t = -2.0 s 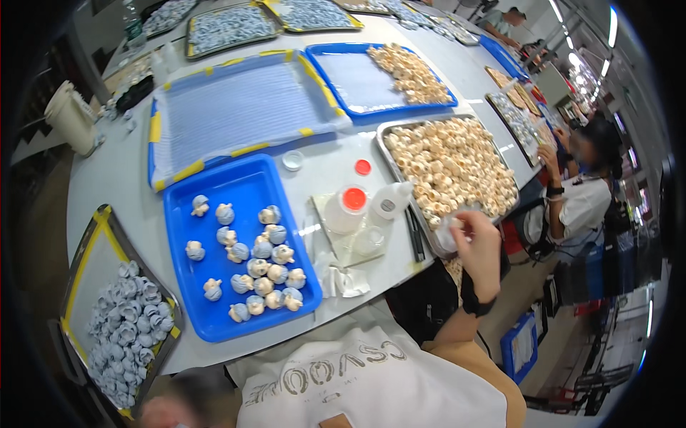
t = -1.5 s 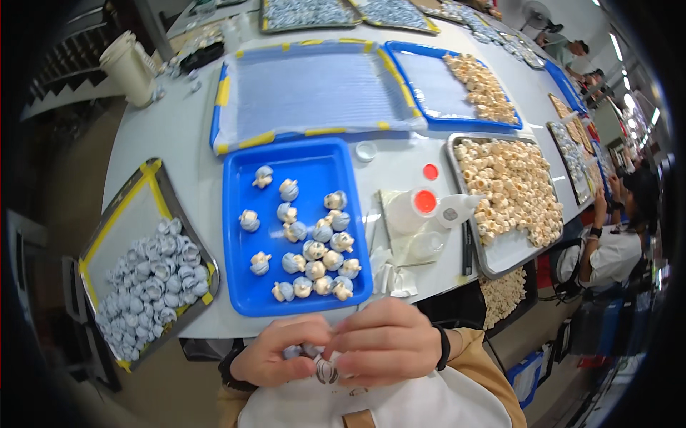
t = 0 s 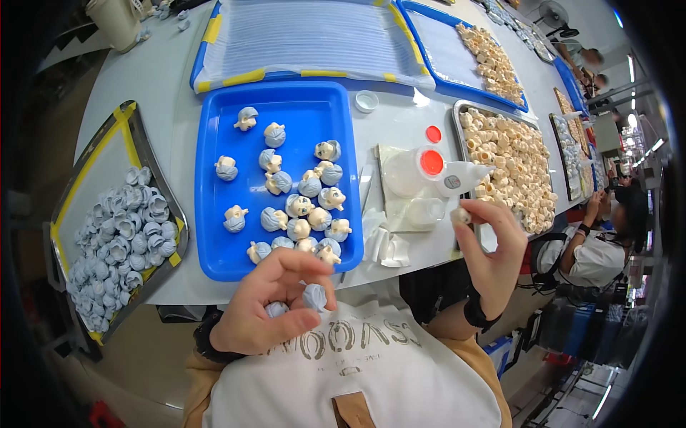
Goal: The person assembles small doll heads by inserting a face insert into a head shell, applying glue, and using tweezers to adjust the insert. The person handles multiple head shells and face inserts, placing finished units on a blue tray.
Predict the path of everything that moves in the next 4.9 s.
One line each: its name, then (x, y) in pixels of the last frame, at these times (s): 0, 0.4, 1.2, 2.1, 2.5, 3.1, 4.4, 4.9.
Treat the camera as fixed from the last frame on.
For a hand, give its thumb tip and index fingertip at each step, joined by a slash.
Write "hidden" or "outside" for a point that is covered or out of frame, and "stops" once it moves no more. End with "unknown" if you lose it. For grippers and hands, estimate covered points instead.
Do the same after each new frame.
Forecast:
cream doll face insert: (461, 217) (442, 210) (376, 294) (341, 307) (345, 307) (345, 323) hidden hidden
light blue head shell: (314, 297) (318, 309) (324, 288) (328, 297) (331, 298) (333, 316) hidden hidden
light blue head shell: (277, 310) (276, 310) (273, 301) (270, 303) (270, 303) hidden (299, 306) (326, 294)
left hand: (315, 318)/(326, 268) (312, 331)/(330, 288) (313, 304)/(315, 255) (324, 311)/(328, 283) (323, 314)/(329, 284) (339, 329)/(342, 272) (297, 318)/(335, 296) (312, 310)/(338, 275)
right hand: (461, 227)/(469, 204) (445, 220)/(450, 201) (367, 308)/(385, 279) (342, 322)/(349, 294) (347, 324)/(352, 297) (332, 332)/(344, 300) (494, 227)/(501, 208) (497, 230)/(506, 220)

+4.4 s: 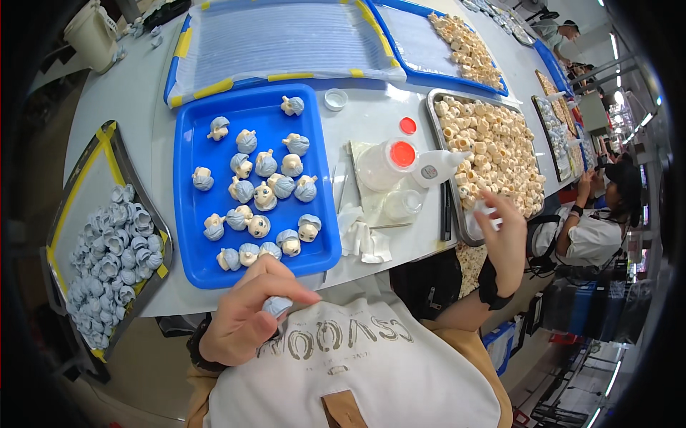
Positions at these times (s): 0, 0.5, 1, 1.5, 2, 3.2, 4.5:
light blue head shell: (277, 307) (305, 295) (306, 305) (304, 304) (299, 298) (301, 292) hidden
cream doll face insert: hidden (482, 208) (435, 202) (420, 201) (424, 206) (319, 293) (316, 243)
left hand: (272, 319)/(314, 296) (293, 311)/(316, 275) (297, 324)/(313, 279) (296, 328)/(309, 281) (295, 324)/(300, 278) (294, 298)/(278, 236) (87, 336)/(71, 335)
right hand: (479, 214)/(485, 194) (482, 217)/(491, 206) (427, 209)/(442, 194) (410, 209)/(427, 194) (417, 217)/(434, 202) (311, 324)/(312, 275) outside

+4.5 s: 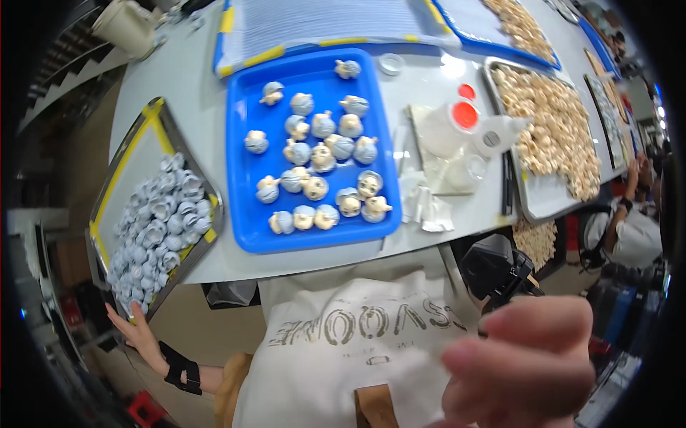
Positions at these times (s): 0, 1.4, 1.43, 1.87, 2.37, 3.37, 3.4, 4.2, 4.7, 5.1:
white glue squeeze bottle with label: (497, 135) (527, 171) (525, 176) (523, 210) (522, 206) (515, 192) (516, 194) (522, 210) (522, 207) (528, 173)
left hand: (125, 304)/(108, 304) (130, 287)/(110, 289) (130, 286)/(110, 288) (126, 284)/(108, 291) (127, 284)/(108, 292) (125, 284)/(112, 281) (125, 284)/(112, 282) (125, 282)/(112, 281) (120, 285)/(108, 291) (127, 283)/(113, 290)
right hand: (367, 409)/outside (526, 171)/(538, 158) (526, 176)/(537, 161) (524, 212)/(521, 183) (523, 206)/(518, 181) (517, 194)/(513, 168) (518, 197)/(514, 171) (523, 210)/(517, 185) (525, 209)/(517, 183) (540, 167)/(541, 141)

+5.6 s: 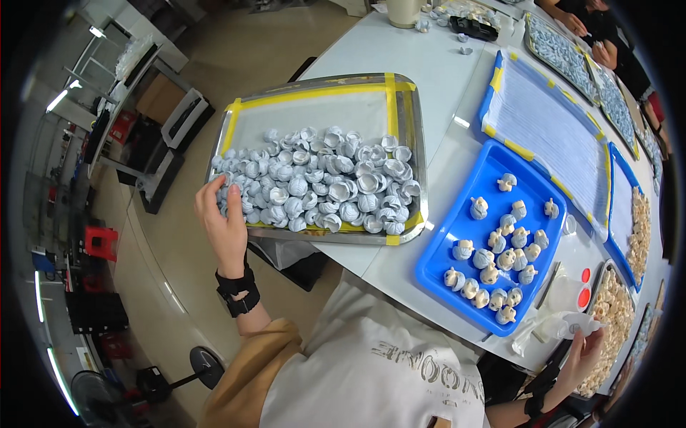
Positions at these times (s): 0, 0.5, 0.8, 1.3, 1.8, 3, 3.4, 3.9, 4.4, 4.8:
handful of light blue head shells: hidden hidden hidden hidden (294, 125) (290, 119) (348, 266) (428, 279) (449, 309) (454, 315)
cream doll face insert: hidden hidden hidden hidden hidden hidden hidden hidden (587, 372) (538, 375)
left hand: (234, 189)/(224, 178) (229, 175)/(216, 165) (234, 190)/(220, 170) (244, 142)/(246, 94) (304, 137)/(304, 119) (297, 124)/(299, 115) (366, 255)/(357, 222) (442, 239)/(455, 258) (457, 293)/(470, 296) (478, 285)/(489, 293)
right hand: (582, 334)/(596, 319) (577, 341)/(598, 326) (587, 360)/(605, 350) (583, 374)/(597, 359) (568, 372)/(587, 352) (573, 361)/(579, 348) (570, 403)/(578, 395) (587, 380)/(597, 372) (583, 372)/(590, 367) (537, 379)/(547, 368)

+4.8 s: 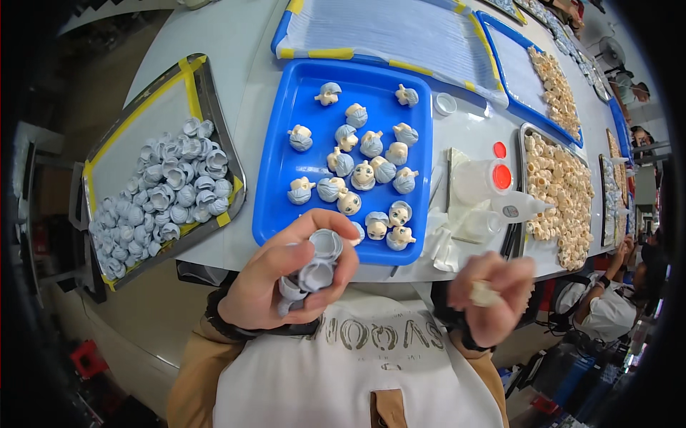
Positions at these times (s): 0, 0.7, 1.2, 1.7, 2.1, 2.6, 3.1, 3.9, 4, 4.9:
handful of light blue head shells: (305, 276) (329, 288) (324, 285) (325, 289) (318, 284) (314, 279) (258, 235) (287, 274) (290, 275) (338, 292)
cream doll face insert: (485, 293) (399, 317) (406, 311) (405, 314) (411, 318) (435, 303) (518, 236) (498, 229) (498, 231) (391, 297)
light blue head shell: (325, 245) (360, 281) (364, 281) (370, 285) (367, 278) (363, 271) (264, 186) (324, 269) (329, 270) (382, 287)
left hand: (307, 231)/(350, 229) (364, 300)/(393, 266) (358, 298)/(385, 265) (364, 309)/(391, 274) (357, 298)/(376, 260) (351, 273)/(378, 264) (247, 182)/(291, 165) (301, 260)/(348, 263) (309, 261)/(350, 264) (379, 295)/(395, 280)
right hand: (485, 300)/(494, 279) (375, 346)/(387, 320) (383, 348)/(404, 316) (383, 350)/(403, 317) (391, 358)/(407, 318) (411, 341)/(421, 299) (509, 248)/(528, 225) (494, 239)/(508, 222) (494, 241)/(510, 226) (385, 307)/(397, 284)

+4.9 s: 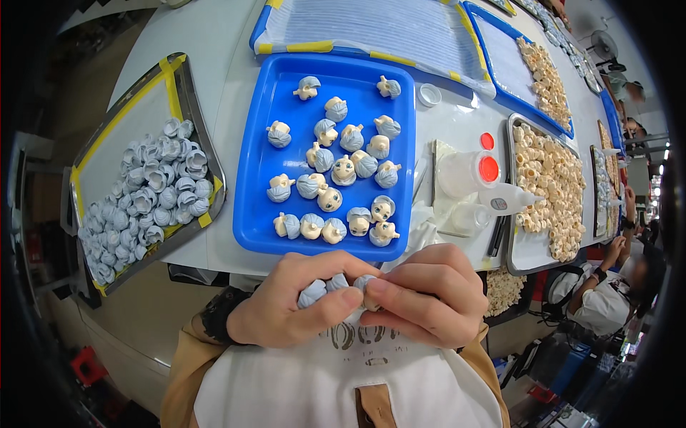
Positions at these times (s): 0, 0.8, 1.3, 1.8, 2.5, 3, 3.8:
handful of light blue head shells: (318, 292) (270, 279) (285, 275) (290, 277) (309, 303) (305, 285) (304, 277)
cream doll face insert: (372, 296) (380, 216) hidden hidden hidden hidden hidden
light blue head shell: (363, 286) (376, 214) hidden hidden hidden hidden hidden
cream doll face insert: hidden hidden hidden (553, 243) (376, 297) (493, 228) (484, 225)
left hand: (359, 295)/(377, 279) (300, 302)/(311, 263) (306, 290)/(316, 237) (303, 286)/(324, 257) (343, 316)/(366, 293) (332, 299)/(355, 279) (338, 287)/(357, 261)
right hand: (367, 306)/(377, 284) (385, 256)/(391, 226) (471, 273)/(482, 253) (546, 245)/(553, 236) (381, 316)/(369, 309) (493, 241)/(501, 220) (484, 239)/(497, 225)

